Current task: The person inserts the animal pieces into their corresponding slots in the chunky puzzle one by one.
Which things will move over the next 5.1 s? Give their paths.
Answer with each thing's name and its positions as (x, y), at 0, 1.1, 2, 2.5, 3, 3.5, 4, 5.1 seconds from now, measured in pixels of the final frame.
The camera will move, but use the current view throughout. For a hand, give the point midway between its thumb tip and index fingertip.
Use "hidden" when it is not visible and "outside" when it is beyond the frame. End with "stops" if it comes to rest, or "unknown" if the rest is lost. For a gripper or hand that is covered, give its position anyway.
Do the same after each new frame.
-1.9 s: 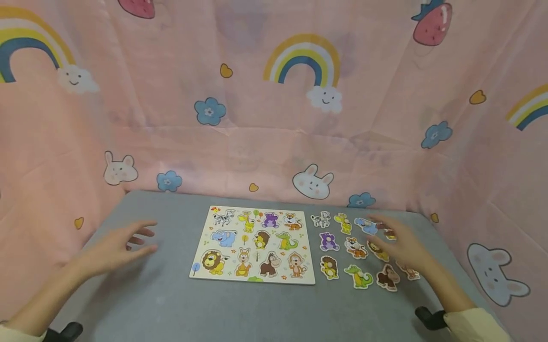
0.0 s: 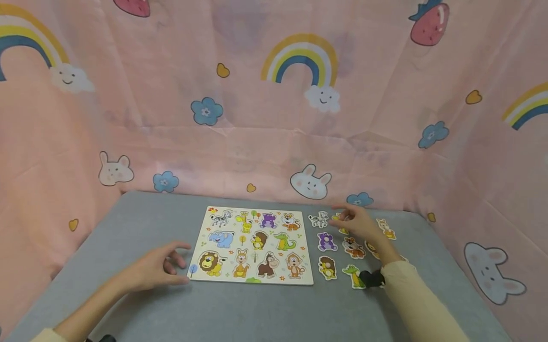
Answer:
zebra puzzle piece: (319, 220) (319, 220) (318, 221) (317, 220) (320, 217) (327, 218) (324, 219) (286, 217)
right hand: (337, 215) (331, 215) (326, 218) (326, 219) (329, 216) (335, 217) (333, 217) (295, 215)

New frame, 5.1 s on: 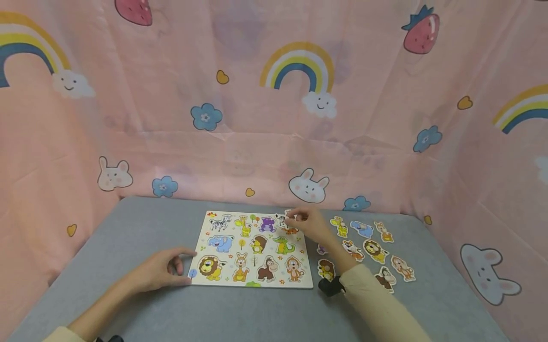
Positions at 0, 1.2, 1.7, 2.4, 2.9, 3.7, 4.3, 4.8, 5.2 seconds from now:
zebra puzzle piece: (285, 220) (254, 221) (244, 223) (230, 223) (219, 225) stops
right hand: (294, 219) (266, 220) (256, 221) (241, 220) (232, 221) stops

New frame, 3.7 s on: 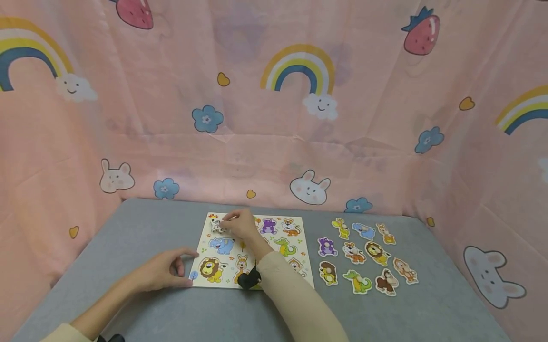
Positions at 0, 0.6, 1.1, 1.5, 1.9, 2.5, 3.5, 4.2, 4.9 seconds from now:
right hand: (230, 223) (228, 223) (229, 224) (229, 223) (229, 223) (229, 223) (230, 224) (243, 213) (275, 216)

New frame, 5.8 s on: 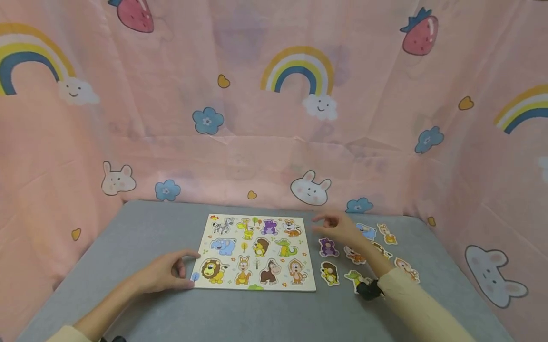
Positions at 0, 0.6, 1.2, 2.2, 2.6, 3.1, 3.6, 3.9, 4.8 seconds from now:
yellow giraffe puzzle piece: (342, 228) (342, 228) (342, 228) (342, 228) (341, 228) (341, 228) (342, 227) (342, 224) (329, 225)
right hand: (320, 225) (348, 229) (360, 228) (350, 225) (351, 225) (351, 226) (351, 225) (350, 221) (338, 224)

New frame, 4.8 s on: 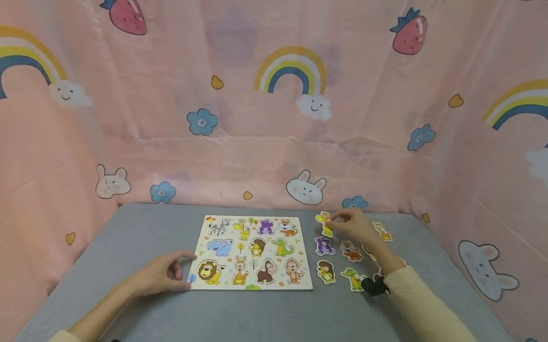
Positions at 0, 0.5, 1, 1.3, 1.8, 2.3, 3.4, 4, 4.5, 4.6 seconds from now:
yellow giraffe puzzle piece: (325, 223) (315, 222) (298, 221) (288, 221) (274, 223) (261, 225) (246, 226) (242, 228) stops
right hand: (334, 222) (324, 220) (308, 219) (298, 219) (284, 221) (272, 224) (257, 223) (253, 224) stops

